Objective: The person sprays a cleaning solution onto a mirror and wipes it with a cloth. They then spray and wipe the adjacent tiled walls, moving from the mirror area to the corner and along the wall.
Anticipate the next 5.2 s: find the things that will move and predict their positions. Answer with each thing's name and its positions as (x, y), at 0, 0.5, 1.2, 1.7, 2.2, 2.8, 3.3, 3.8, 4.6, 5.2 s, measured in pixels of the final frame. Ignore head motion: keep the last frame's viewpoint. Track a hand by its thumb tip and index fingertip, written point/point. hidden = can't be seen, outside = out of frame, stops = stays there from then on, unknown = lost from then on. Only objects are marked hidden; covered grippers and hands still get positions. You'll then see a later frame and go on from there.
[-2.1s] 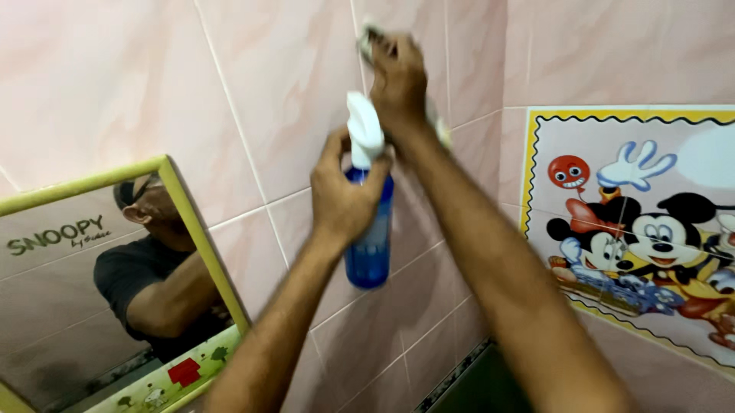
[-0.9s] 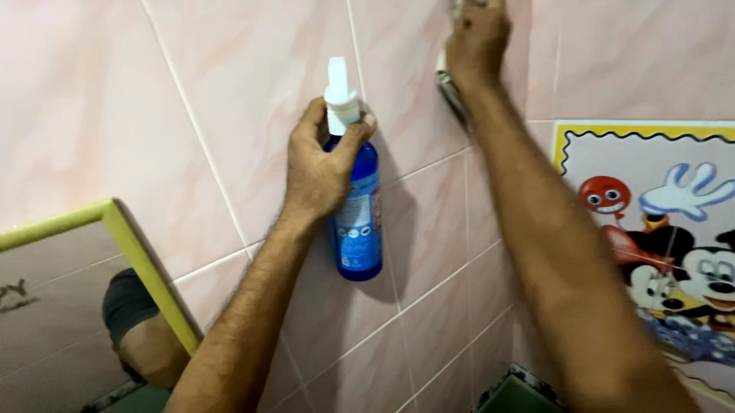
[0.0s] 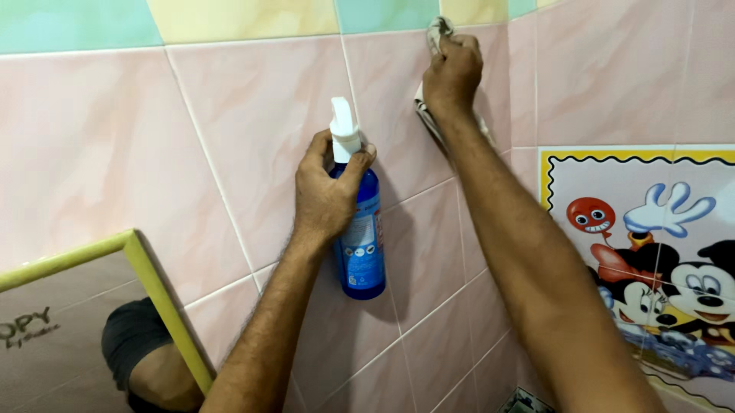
blue spray bottle with white nozzle: (359, 215) (367, 209) (371, 215) (369, 215) (371, 214) (370, 220) (368, 221) (367, 225) (369, 226) (365, 239)
white and yellow cleaning cloth: (434, 80) (396, 100) (448, 195) (433, 105) (447, 210) (422, 124) (431, 188) (418, 158) (422, 141) (427, 193)
left hand: (368, 150)/(354, 137) (377, 143)/(360, 131) (381, 153)/(370, 142) (383, 155)/(373, 152) (384, 154)/(372, 150) (382, 159)/(371, 153) (380, 162)/(368, 158) (378, 169)/(369, 164) (381, 170)/(370, 162) (377, 185)/(363, 171)
right hand: (436, 48)/(435, 40) (392, 77)/(387, 73) (447, 176)/(446, 164) (434, 72)/(436, 74) (446, 193)/(447, 182) (414, 98)/(416, 93) (423, 170)/(419, 159) (410, 145)/(401, 137) (403, 124)/(387, 109) (415, 175)/(399, 164)

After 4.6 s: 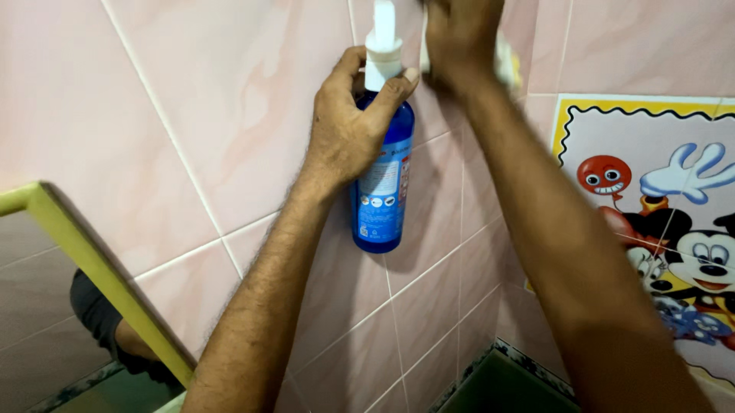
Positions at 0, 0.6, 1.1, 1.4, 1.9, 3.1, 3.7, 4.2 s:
blue spray bottle with white nozzle: (382, 151) (376, 167) (372, 173) (371, 172) (375, 175) (370, 189) (366, 196) (368, 198)
white and yellow cleaning cloth: (459, 46) (454, 116) (450, 45) (452, 171) (469, 11) outside (443, 104) (456, 15)
left hand: (409, 76)/(392, 65) (401, 98)/(382, 77) (395, 101)/(379, 85) (395, 102)/(378, 84) (398, 104)/(379, 88) (389, 128)/(373, 104) stops
right hand: (438, 17)/outside (442, 92)/(425, 75) (420, 28)/(400, 8) (425, 152)/(411, 135) outside outside (405, 87)/(389, 68) outside

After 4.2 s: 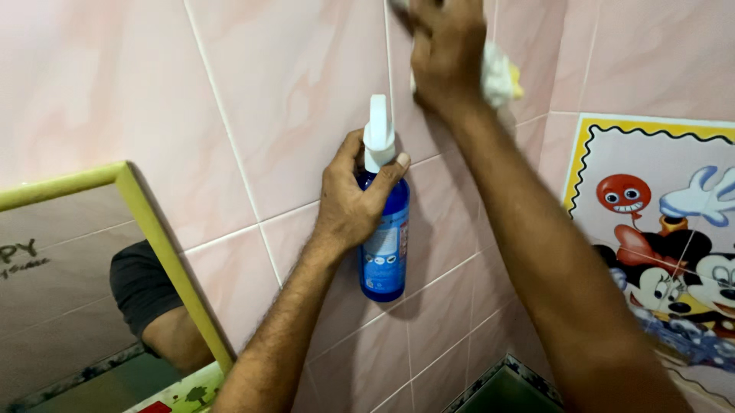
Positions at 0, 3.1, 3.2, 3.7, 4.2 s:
white and yellow cleaning cloth: (465, 57) (471, 63) (466, 82) (464, 132) (478, 54)
right hand: (429, 32)/outside (429, 38)/(416, 26) (431, 62)/(419, 53) (440, 114)/(425, 102) (443, 16)/(435, 3)

